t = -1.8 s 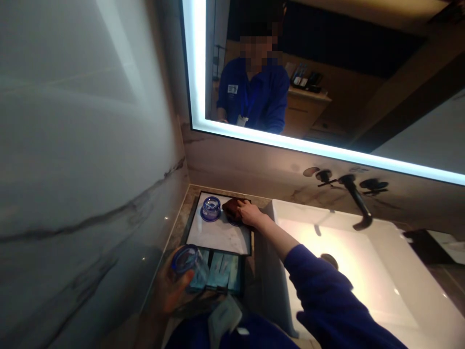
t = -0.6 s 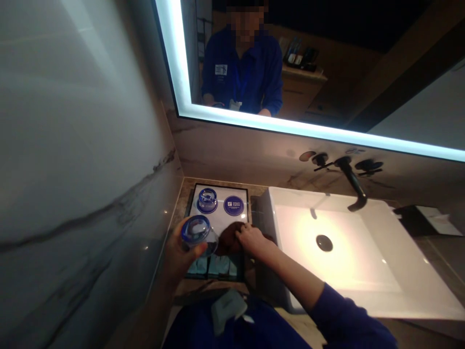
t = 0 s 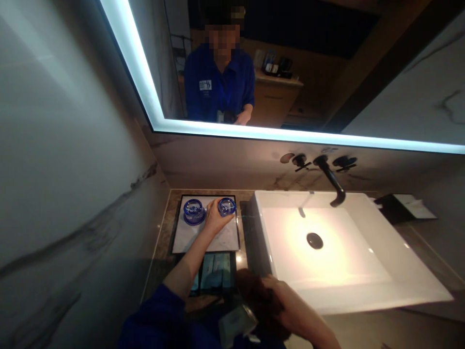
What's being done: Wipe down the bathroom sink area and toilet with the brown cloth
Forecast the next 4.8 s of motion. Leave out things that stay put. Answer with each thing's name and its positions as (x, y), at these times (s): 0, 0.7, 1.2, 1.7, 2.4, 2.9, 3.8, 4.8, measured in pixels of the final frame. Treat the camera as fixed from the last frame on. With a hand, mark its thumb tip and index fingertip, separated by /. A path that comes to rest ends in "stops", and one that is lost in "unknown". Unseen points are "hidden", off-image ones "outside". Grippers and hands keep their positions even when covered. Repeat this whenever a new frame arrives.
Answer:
brown cloth: (256, 293) (284, 267) (267, 260) (277, 268) (293, 282) (294, 286) (293, 295) (288, 280)
left hand: (231, 215)/(223, 200) (231, 217)/(218, 199) (166, 278)/(161, 269) (175, 296)/(179, 287) (195, 304)/(199, 287) (193, 306)/(202, 282) (217, 303)/(219, 274) (172, 323)/(167, 322)
right hand: (269, 307)/(252, 295) (283, 267)/(278, 259) (266, 259)/(267, 247) unknown

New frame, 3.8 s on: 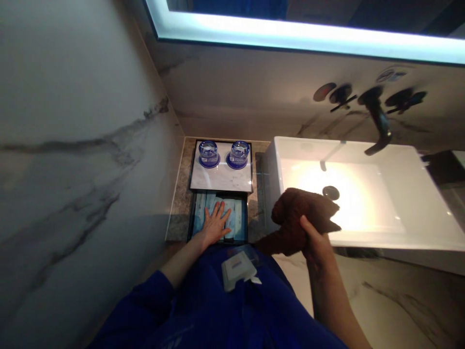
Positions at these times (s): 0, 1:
brown cloth: (300, 221) (298, 210)
left hand: (228, 229)/(230, 210) (192, 235)/(188, 235)
right hand: (300, 215)/(301, 209) (296, 204)/(299, 199)

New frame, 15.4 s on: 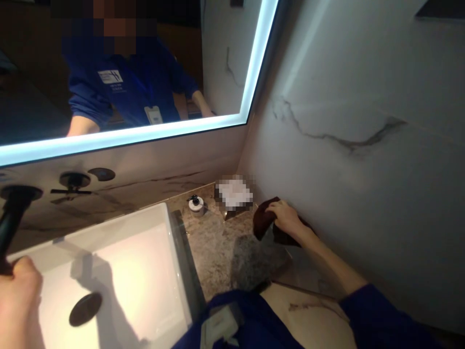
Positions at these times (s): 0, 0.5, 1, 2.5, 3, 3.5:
brown cloth: (270, 219) (228, 215) (260, 194) (255, 196) (256, 212) (233, 224)
right hand: (276, 214)/(266, 211) (236, 217)/(227, 207) (263, 187)/(256, 177) (253, 190)/(249, 185) (256, 205)/(254, 202) (231, 217)/(227, 216)

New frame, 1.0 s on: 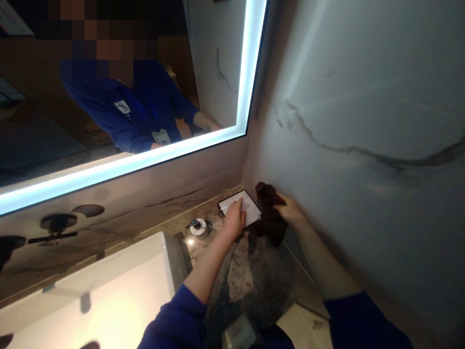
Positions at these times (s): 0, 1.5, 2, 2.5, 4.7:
brown cloth: (270, 213) (264, 216) (267, 233) (241, 247) (243, 284)
left hand: (243, 212)/(242, 199) (241, 208)/(237, 198) (240, 207)/(236, 197) (241, 206)/(237, 197) (236, 258)/(223, 242)
right hand: (272, 206)/(263, 193) (261, 208)/(256, 202) (266, 224)/(263, 219) (239, 240)/(234, 237) unknown

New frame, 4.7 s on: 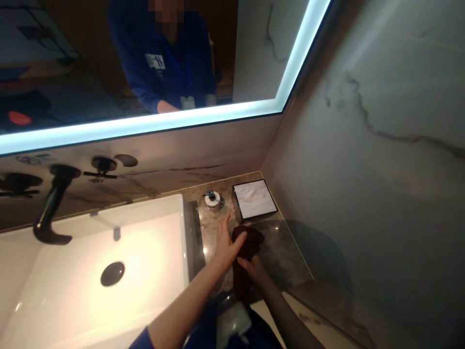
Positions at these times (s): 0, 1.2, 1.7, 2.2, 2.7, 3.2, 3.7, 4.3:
brown cloth: (245, 254) (247, 263) (250, 251) (248, 271) (231, 280) (234, 265) (260, 257) (213, 196)
white soap pump bottle: (212, 200) (212, 200) (214, 202) (222, 254) (222, 267) (219, 276) (216, 289) (207, 270)
left hand: (243, 231)/(232, 215) (245, 233)/(242, 225) (213, 199)/(215, 192) (221, 256)/(219, 250) (222, 270)/(223, 259) (226, 281)/(231, 277) (210, 298)/(221, 289) (198, 295)/(207, 274)

